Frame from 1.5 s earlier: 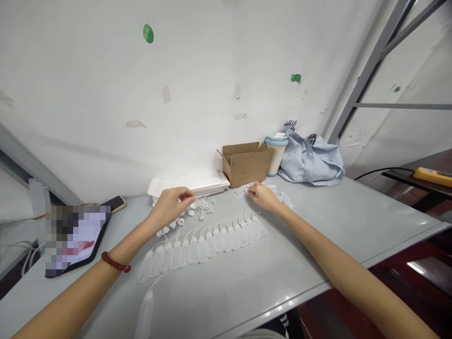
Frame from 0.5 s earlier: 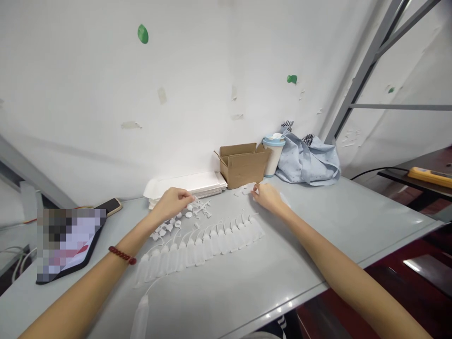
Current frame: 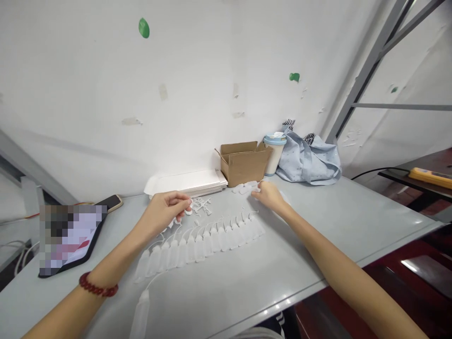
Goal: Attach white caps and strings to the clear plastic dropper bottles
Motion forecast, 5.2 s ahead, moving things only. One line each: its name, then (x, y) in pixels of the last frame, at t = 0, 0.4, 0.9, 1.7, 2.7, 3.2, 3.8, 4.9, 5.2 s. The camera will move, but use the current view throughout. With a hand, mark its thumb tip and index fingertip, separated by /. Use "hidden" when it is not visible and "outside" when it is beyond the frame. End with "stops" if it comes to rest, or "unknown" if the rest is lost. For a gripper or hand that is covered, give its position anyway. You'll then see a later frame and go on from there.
clear plastic dropper bottle: (251, 194) (213, 223) (213, 229) (207, 229) (210, 235) (211, 248) (157, 327) (152, 319) (151, 317)
white cap with string: (189, 206) (203, 225) (206, 227) (205, 225) (209, 219) (211, 232) (167, 295) (158, 293) (156, 292)
left hand: (193, 201)/(191, 204) (200, 224)/(199, 229) (202, 231)/(212, 225) (197, 234)/(206, 226) (208, 242)/(210, 216) (205, 252)/(218, 229) (143, 336)/(171, 298) unknown
right hand: (255, 192)/(256, 190) (217, 229)/(213, 225) (213, 237)/(208, 221) (211, 233)/(204, 223) (214, 227)/(205, 223) (210, 241)/(198, 238) (214, 224)/(214, 233) (218, 214)/(218, 223) (240, 188)/(238, 194)

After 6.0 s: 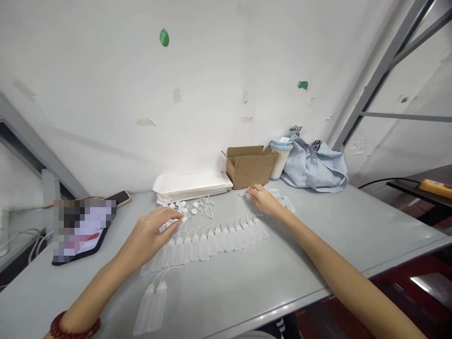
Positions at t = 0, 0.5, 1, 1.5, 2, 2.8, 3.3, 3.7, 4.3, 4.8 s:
clear plastic dropper bottle: hidden (252, 193) (253, 189) (227, 202) (214, 232) (213, 233) (212, 243) (213, 238) (214, 233) (190, 304)
white cap with string: (184, 218) (175, 207) (180, 204) (191, 211) (206, 227) (207, 228) (207, 235) (208, 230) (212, 224) (192, 279)
left hand: (181, 221)/(184, 221) (174, 214)/(179, 212) (180, 210)/(180, 209) (190, 217)/(191, 220) (203, 230)/(209, 230) (204, 230)/(209, 235) (210, 236)/(213, 242) (206, 233)/(208, 224) (213, 248)/(219, 231) (184, 315)/(194, 279)
right hand: (252, 195)/(246, 195) (253, 197)/(253, 197) (259, 193)/(252, 187) (233, 209)/(228, 199) (217, 241)/(207, 220) (216, 244)/(208, 226) (211, 259)/(206, 231) (210, 250)/(211, 229) (210, 251)/(216, 229) (222, 225)/(227, 242)

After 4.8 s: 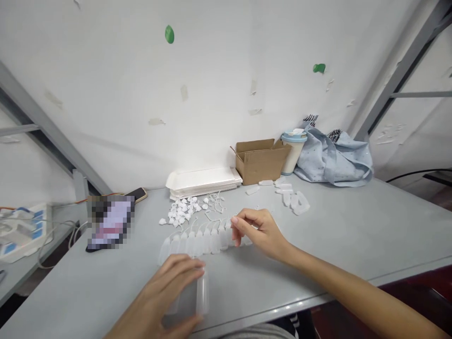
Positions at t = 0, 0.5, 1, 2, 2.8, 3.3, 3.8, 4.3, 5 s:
clear plastic dropper bottle: (203, 293) (190, 298) (184, 302) (185, 297) stops
clear plastic dropper bottle: (252, 189) (252, 189) (252, 189) (252, 189) (255, 192) (233, 207) (227, 223) (228, 226) (225, 229)
white cap with string: (204, 270) (192, 276) (189, 279) (186, 277) stops
white cap with string: hidden hidden hidden hidden (199, 202) (210, 214) (219, 223) (221, 223) (218, 226)
left hand: (198, 302)/(206, 270) (181, 313)/(193, 278) (174, 316)/(191, 283) (202, 220)/(207, 217) (202, 202)/(202, 202) (210, 216)/(208, 211) (216, 222)/(218, 220) (219, 222)/(222, 225) (220, 225)/(223, 227)
right hand: (232, 219)/(237, 236) (232, 218)/(238, 234) (231, 219)/(238, 234) (257, 185)/(258, 192) (258, 194)/(251, 189) (236, 210)/(235, 204) (228, 227)/(228, 221) (229, 228)/(221, 217) (225, 235)/(221, 223)

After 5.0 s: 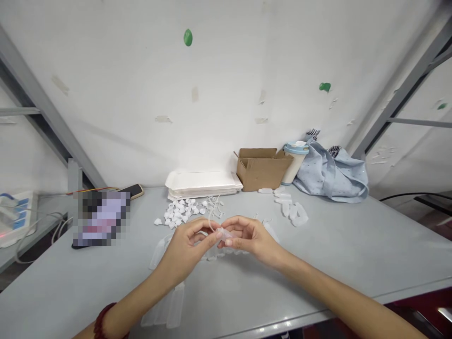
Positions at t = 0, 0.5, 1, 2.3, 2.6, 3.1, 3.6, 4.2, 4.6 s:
clear plastic dropper bottle: (227, 235) (227, 238) (225, 243) (227, 243) (204, 293) (190, 305) stops
white cap with string: (219, 232) (221, 232) (220, 235) (222, 230) (204, 269) (190, 282) stops
left hand: (222, 231)/(223, 233) (223, 233)/(223, 232) (224, 237)/(223, 239) (223, 250)/(228, 227) (199, 299)/(209, 266) (185, 319)/(193, 287) (182, 317)/(194, 281) (192, 300)/(201, 261) (218, 215)/(219, 213)
right hand: (226, 242)/(222, 228) (230, 235)/(223, 228) (226, 246)/(220, 230) (228, 231)/(228, 230) (241, 214)/(239, 211) (240, 212)/(241, 210) (239, 214)/(239, 214) (254, 199)/(253, 202) (265, 192)/(264, 194)

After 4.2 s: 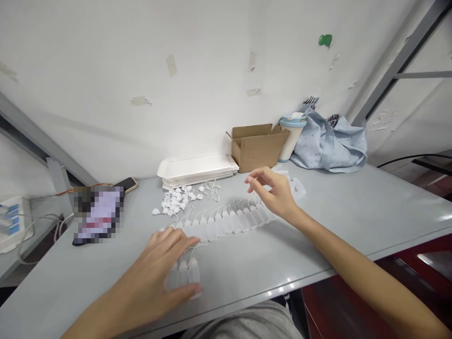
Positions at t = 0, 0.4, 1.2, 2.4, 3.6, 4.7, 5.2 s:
clear plastic dropper bottle: (262, 169) (262, 169) (262, 169) (224, 209) (221, 216) (225, 210) (216, 249)
white cap with string: hidden hidden (195, 185) (213, 212) (215, 213) (225, 202) (216, 230)
left hand: (195, 279)/(201, 244) (214, 199)/(215, 196) (195, 185)/(194, 188) (210, 212)/(214, 215) (219, 217)/(217, 206) (221, 224)/(229, 208) (210, 253)/(222, 235)
right hand: (248, 179)/(249, 182) (261, 170)/(260, 172) (272, 174)/(260, 168) (230, 215)/(219, 203) (229, 220)/(215, 211) (224, 215)/(227, 206) (226, 207)/(230, 211)

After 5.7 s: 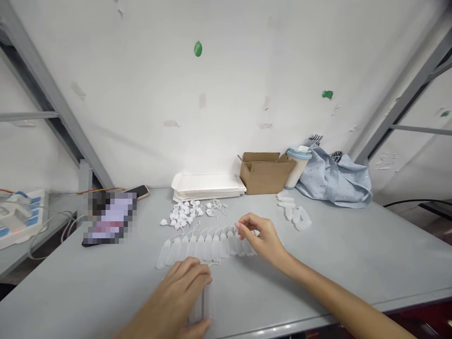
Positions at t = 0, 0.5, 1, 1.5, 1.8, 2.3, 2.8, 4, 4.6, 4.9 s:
white cap with string: hidden hidden hidden hidden (214, 204) (200, 211) (205, 213) (218, 226) (213, 219) (212, 216)
left hand: (195, 312)/(211, 289) (193, 316)/(211, 291) (203, 287)/(210, 259) (215, 208)/(212, 212) (215, 203)/(213, 211) (200, 213)/(201, 215) (202, 217)/(205, 217) (212, 229)/(216, 231) (211, 227)/(211, 226) (212, 226)/(211, 226)
right hand: (236, 223)/(239, 232) (240, 222)/(241, 230) (245, 217)/(245, 224) (270, 197)/(269, 200) (282, 196)/(277, 197) (285, 196)/(282, 193) (285, 197)/(277, 194) (278, 192)/(271, 192) (301, 229)/(295, 228) (300, 237)/(293, 231)

